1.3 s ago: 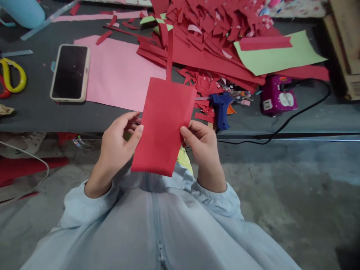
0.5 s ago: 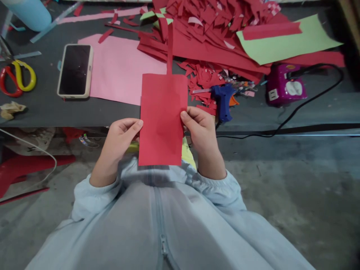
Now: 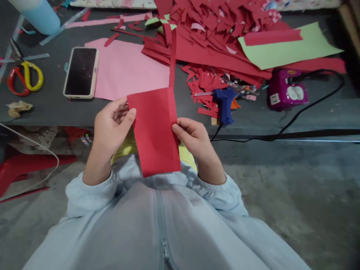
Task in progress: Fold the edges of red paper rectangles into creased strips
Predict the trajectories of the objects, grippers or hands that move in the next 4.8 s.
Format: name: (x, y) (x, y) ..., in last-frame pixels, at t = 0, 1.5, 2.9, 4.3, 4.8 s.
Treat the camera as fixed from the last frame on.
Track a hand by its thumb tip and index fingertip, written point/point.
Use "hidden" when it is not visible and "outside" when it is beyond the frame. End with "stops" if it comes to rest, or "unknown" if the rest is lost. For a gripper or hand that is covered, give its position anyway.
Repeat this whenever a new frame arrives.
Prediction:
red paper rectangle: (156, 131) (156, 153) (158, 155) (155, 150) (154, 151)
left hand: (138, 110)/(133, 99) (154, 114)/(155, 119) (155, 118)/(153, 123) (155, 126)/(146, 129) (153, 122)/(145, 125)
right hand: (171, 126)/(172, 135) (156, 113)/(158, 117) (158, 118)/(161, 120) (155, 124)/(159, 124) (157, 127)/(159, 125)

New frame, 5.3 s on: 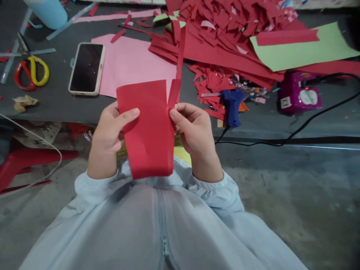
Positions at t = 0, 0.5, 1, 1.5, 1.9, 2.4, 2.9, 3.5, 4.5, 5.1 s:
red paper rectangle: (147, 127) (148, 119) (145, 120) (143, 117) (141, 119) (141, 121) (145, 120) (143, 118) (139, 115) (137, 114)
narrow red paper strip: (173, 95) (167, 113) (164, 100) (168, 99) (160, 98) (165, 100) (164, 93) (163, 94) (163, 93) (160, 90)
left hand: (144, 110)/(141, 104) (160, 120)/(150, 108) (160, 115)/(150, 104) (159, 113)/(148, 105) (157, 113)/(145, 105) (153, 112)/(144, 106) (157, 119)/(145, 105) (156, 116)/(142, 105) (151, 113)/(137, 104) (148, 111)/(134, 102)
right hand: (169, 111)/(169, 114) (162, 115)/(164, 117) (162, 113)/(164, 116) (163, 111)/(165, 115) (161, 116)/(163, 118) (161, 117)/(163, 118) (164, 115)/(166, 117) (163, 116)/(166, 119) (162, 121)/(165, 121) (162, 124)/(164, 123)

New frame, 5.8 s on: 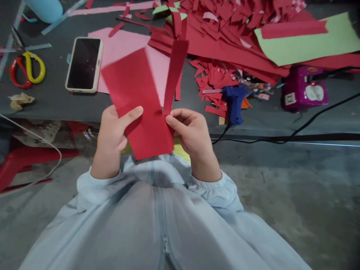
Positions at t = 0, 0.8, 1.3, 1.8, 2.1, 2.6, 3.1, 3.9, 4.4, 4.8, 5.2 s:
red paper rectangle: (138, 103) (138, 95) (136, 96) (131, 92) (129, 91) (126, 90) (141, 112) (144, 107) stops
narrow red paper strip: (174, 76) (172, 65) (167, 85) (166, 91) (161, 94) (161, 92) (166, 90) (169, 88) stops
left hand: (146, 108)/(137, 103) (149, 111)/(142, 108) (147, 109)/(142, 107) (146, 108)/(140, 107) (145, 106)/(137, 105) (142, 104)/(134, 102) (150, 113)/(142, 109) (149, 115)/(144, 112) (149, 113)/(144, 112) stops

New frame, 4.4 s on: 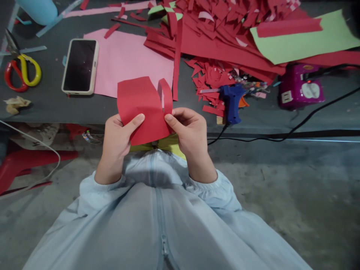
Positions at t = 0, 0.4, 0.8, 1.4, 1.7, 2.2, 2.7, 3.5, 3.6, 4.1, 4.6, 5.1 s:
red paper rectangle: (141, 109) (141, 108) (140, 107) (139, 108) (138, 107) (137, 106) (136, 104) (134, 109) (136, 113) (136, 116) stops
narrow red paper strip: (166, 89) (167, 90) (168, 91) (164, 92) (166, 92) (164, 91) (159, 91) (186, 84) (179, 95) (176, 104) stops
left hand: (146, 115)/(142, 114) (147, 114)/(142, 113) (147, 113)/(141, 112) (144, 113)/(138, 113) (144, 114)/(139, 114) (147, 121)/(141, 116) (146, 118)/(139, 117) (147, 123)/(145, 125) (144, 129)/(148, 139) (136, 136)/(148, 146) (135, 136)/(147, 146) (137, 138)/(140, 150)
right hand: (164, 116)/(166, 116) (166, 117)/(167, 117) (167, 117)/(169, 118) (165, 119)/(166, 122) (167, 117)/(167, 119) (165, 117)/(166, 119) (166, 118)/(167, 121) (185, 116)/(191, 112) (188, 125)/(197, 112) (186, 136)/(191, 128) (187, 136)/(189, 131) (189, 135)/(189, 132)

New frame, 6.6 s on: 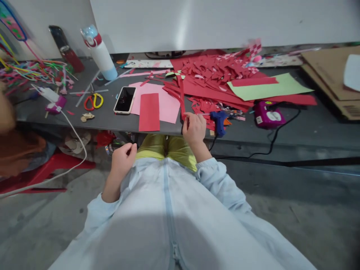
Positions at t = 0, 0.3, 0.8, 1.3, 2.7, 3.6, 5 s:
narrow red paper strip: (183, 107) (183, 108) (184, 120) (181, 112) (175, 102) (165, 109) (171, 116)
left hand: (135, 146)/(129, 157) (137, 152)/(132, 164) (149, 154)/(142, 166) (146, 132)/(141, 144) (138, 119)/(139, 126) (143, 119)/(143, 126) (163, 123)/(169, 122)
right hand: (186, 120)/(182, 116) (190, 119)/(185, 116) (191, 136)/(185, 131) (184, 127)/(181, 127) (179, 112)/(176, 111) (171, 118)/(166, 118) (171, 108)/(174, 105)

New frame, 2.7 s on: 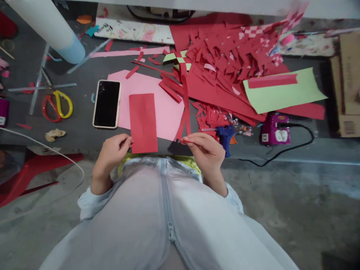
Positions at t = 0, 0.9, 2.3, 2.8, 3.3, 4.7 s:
narrow red paper strip: (181, 126) (169, 136) (171, 129) stops
left hand: (131, 140)/(131, 146) (137, 142)/(137, 147) (162, 141)/(168, 137) (161, 143)/(167, 138) (163, 143)/(171, 135) (175, 144)/(174, 142)
right hand: (187, 142)/(183, 141) (176, 150)/(171, 150) (171, 117)/(174, 113) (170, 117)/(174, 115) (170, 118)/(174, 117) (169, 118)/(171, 117)

